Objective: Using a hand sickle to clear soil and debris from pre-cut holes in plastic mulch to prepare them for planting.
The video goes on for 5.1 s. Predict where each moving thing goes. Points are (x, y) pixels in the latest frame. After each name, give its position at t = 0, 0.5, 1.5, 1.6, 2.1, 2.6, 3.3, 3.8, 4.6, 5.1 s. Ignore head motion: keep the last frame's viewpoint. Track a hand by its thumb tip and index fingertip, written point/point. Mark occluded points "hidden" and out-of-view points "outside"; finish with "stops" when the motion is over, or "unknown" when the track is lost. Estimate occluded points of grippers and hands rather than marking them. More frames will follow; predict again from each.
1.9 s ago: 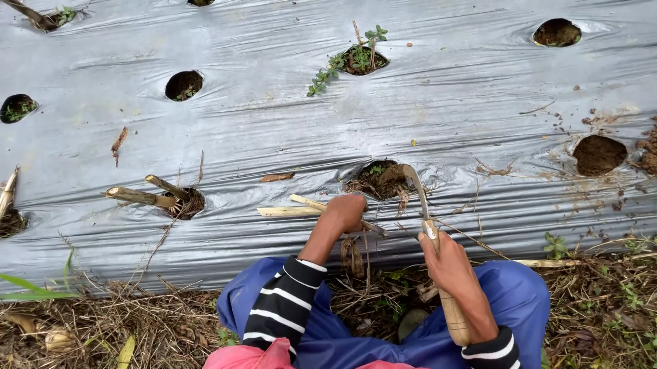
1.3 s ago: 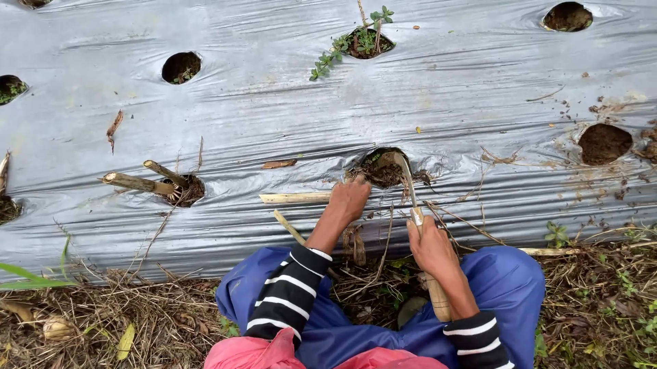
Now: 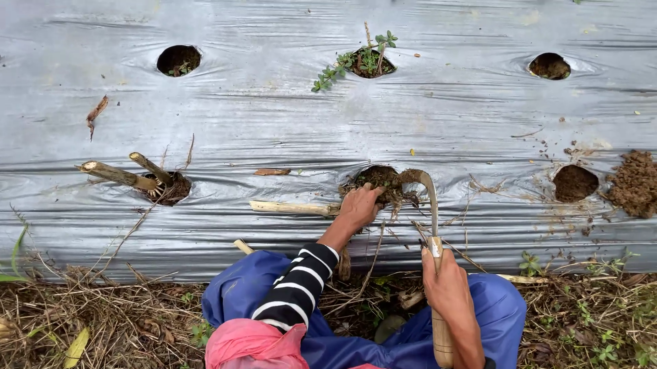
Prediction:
hand sickle with wooden handle: (436, 247) (443, 235) (415, 231) (428, 241) (429, 226) (436, 239) (428, 258) (402, 234) (401, 241) (387, 237)
left hand: (368, 204)/(385, 186) (385, 234)/(383, 232) (370, 233)/(375, 224) (372, 235)/(376, 227) (371, 239)/(381, 221) (374, 250)/(374, 247) (364, 228)/(365, 235) (352, 227)/(352, 224) (345, 226)/(356, 205) (349, 238)/(345, 216)
right hand: (426, 253)/(434, 267) (439, 237)/(440, 252) (409, 236)/(418, 248) (418, 248)/(428, 257) (420, 232)/(435, 241) (425, 248)/(440, 257) (419, 262)/(424, 279) (400, 233)/(404, 240) (393, 242)/(398, 252) (382, 237)/(388, 244)

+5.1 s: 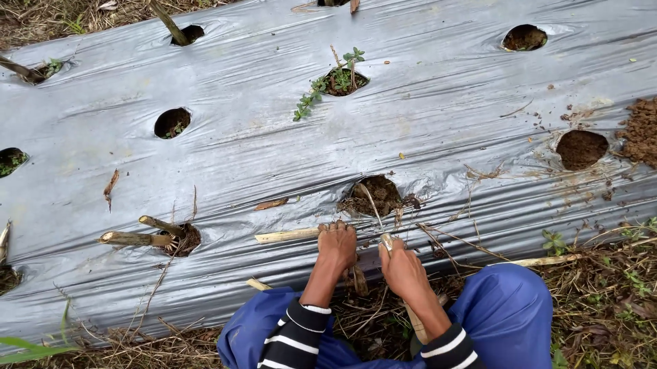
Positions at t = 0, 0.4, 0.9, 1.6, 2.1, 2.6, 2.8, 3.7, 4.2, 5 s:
hand sickle with wooden handle: (388, 245) (383, 250) (411, 255) (414, 246) (398, 236) (441, 200) (446, 199) (422, 198) (423, 236) (408, 242)
left hand: (354, 253)/(348, 231) (348, 248)/(343, 250) (342, 250)/(344, 257) (361, 253)/(356, 246) (366, 253)/(362, 247) (375, 250)/(371, 222) (379, 254)/(372, 222) (383, 255)/(372, 217) (377, 255)/(377, 224) (370, 252)/(378, 225)
right hand: (382, 246)/(391, 252) (377, 254)/(386, 260) (403, 263)/(416, 268) (410, 249)/(421, 256) (390, 238)/(403, 244) (441, 209)/(456, 211) (444, 208)/(467, 209) (415, 208)/(441, 208) (418, 244)/(434, 252) (399, 245)/(408, 258)

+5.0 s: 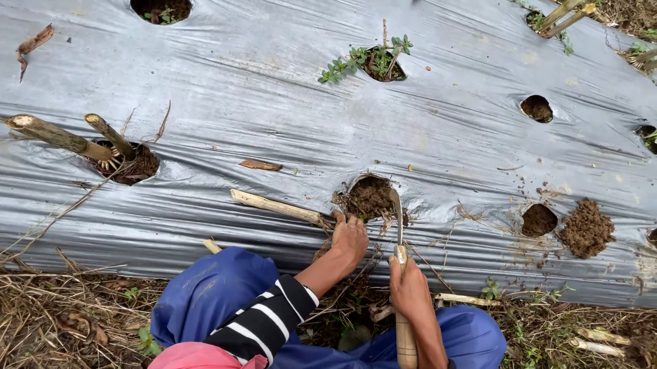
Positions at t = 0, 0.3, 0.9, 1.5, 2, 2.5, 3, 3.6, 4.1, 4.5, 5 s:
hand sickle with wooden handle: (400, 257) (399, 263) (419, 267) (415, 264) (390, 247) (409, 263) (395, 259) (409, 270) (398, 256) (404, 260) (418, 273)
left hand: (348, 249)/(364, 225) (354, 249)/(364, 228) (349, 246)/(365, 225) (353, 243)/(360, 228) (350, 251)/(357, 224) (345, 243)/(355, 227) (347, 251)/(355, 227) (345, 247)/(355, 229) (352, 256)/(363, 230) stops
right hand: (393, 258)/(393, 272) (390, 263)/(393, 281) (405, 269)/(409, 286) (404, 271)/(412, 279) (383, 247)/(387, 259) (400, 268)/(404, 281) (387, 263)/(394, 275) (400, 276)/(408, 288) (390, 261)/(400, 272) (394, 264)/(403, 280) (409, 278)/(414, 296)

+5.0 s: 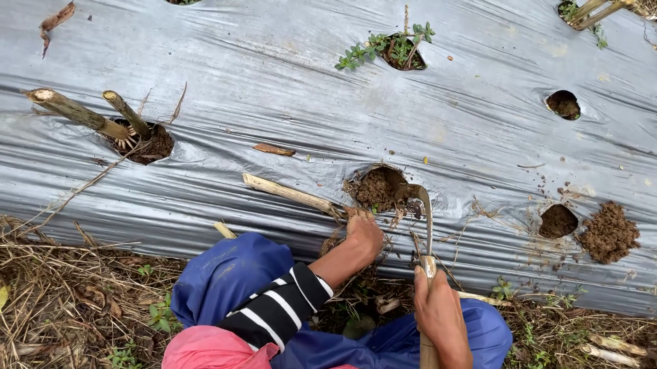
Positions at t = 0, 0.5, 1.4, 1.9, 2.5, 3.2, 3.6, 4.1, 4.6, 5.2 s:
hand sickle with wooden handle: (428, 266) (405, 240) (412, 271) (406, 256) (450, 191) (467, 189) (466, 186) (467, 184) (503, 194) (495, 191)
clump of brown soil: hidden hidden hidden hidden (372, 180) (370, 182) (372, 181) (380, 184) (433, 182) (453, 184)
left hand: (362, 248)/(375, 220) (364, 241)/(370, 231) (353, 247)/(359, 223) (358, 230)/(361, 224) (383, 204)/(388, 177) (384, 208)/(380, 189) (387, 208)/(383, 190) (391, 208)/(390, 192) (447, 200)/(448, 180) (449, 206)/(471, 165)
right hand: (419, 271)/(423, 290) (396, 241)/(404, 256) (401, 279)/(412, 284) (398, 261)/(405, 275) (447, 193)/(438, 208) (462, 191)/(454, 209) (459, 189)/(452, 207) (460, 188)/(452, 205) (494, 193)/(486, 211) (485, 189)/(477, 210)

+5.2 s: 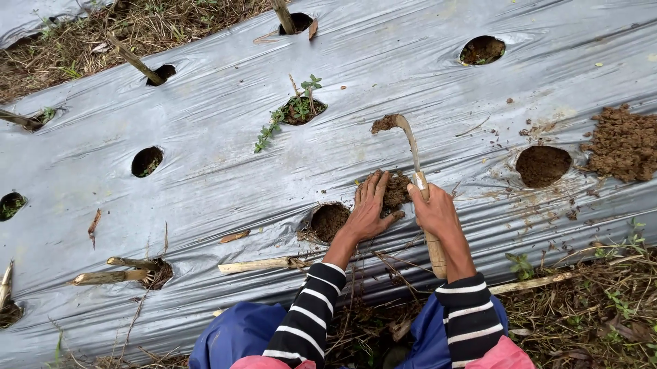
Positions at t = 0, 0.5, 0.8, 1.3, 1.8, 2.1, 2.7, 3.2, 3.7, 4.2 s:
hand sickle with wooden handle: (422, 182) (393, 205) (372, 268) (353, 286) (340, 274) (344, 267) (366, 279) (359, 263) (360, 273) (366, 269)
left hand: (395, 214)/(388, 170) (320, 237)/(320, 241) (312, 257)/(323, 252) (313, 269)/(311, 272) (315, 271)/(313, 273) (319, 271)/(317, 273) (319, 269)/(319, 277) (331, 272)/(332, 269) (325, 272)/(324, 278) (321, 269)/(320, 276)
right hand: (408, 187)/(418, 207) (386, 212)/(399, 230) (364, 283)/(373, 292) (345, 297)/(361, 305) (333, 282)/(347, 288) (336, 273)/(351, 279) (356, 287)/(370, 298) (350, 263)/(364, 270) (349, 279)/(367, 286) (355, 273)/(375, 285)

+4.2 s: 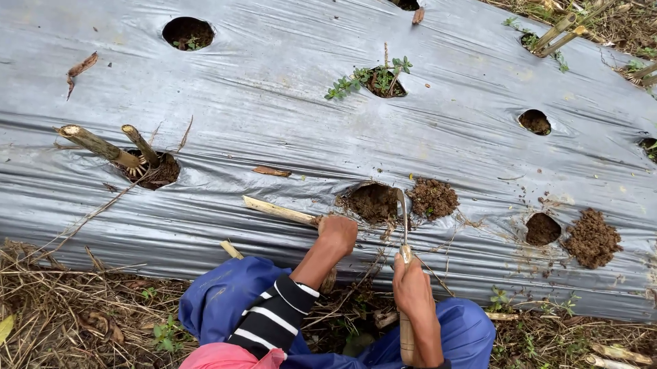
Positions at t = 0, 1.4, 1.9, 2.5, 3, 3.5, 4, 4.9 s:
hand sickle with wooden handle: (406, 255) (408, 278) (387, 256) (411, 265) (401, 246) (405, 252) (403, 254) (392, 262)
left hand: (340, 239)/(341, 245) (342, 223)/(346, 237) (344, 226)/(344, 240) (342, 224)/(342, 238) (351, 228)/(348, 236) (353, 233)/(350, 244) (345, 230)/(348, 242) (333, 234)/(334, 245)
right hand: (399, 255)/(403, 272) (401, 279)/(400, 301) (381, 256)/(384, 270) (402, 276)/(410, 284) (394, 249)/(405, 259) (397, 261)/(411, 272) (396, 258)/(402, 269) (386, 266)/(388, 280)

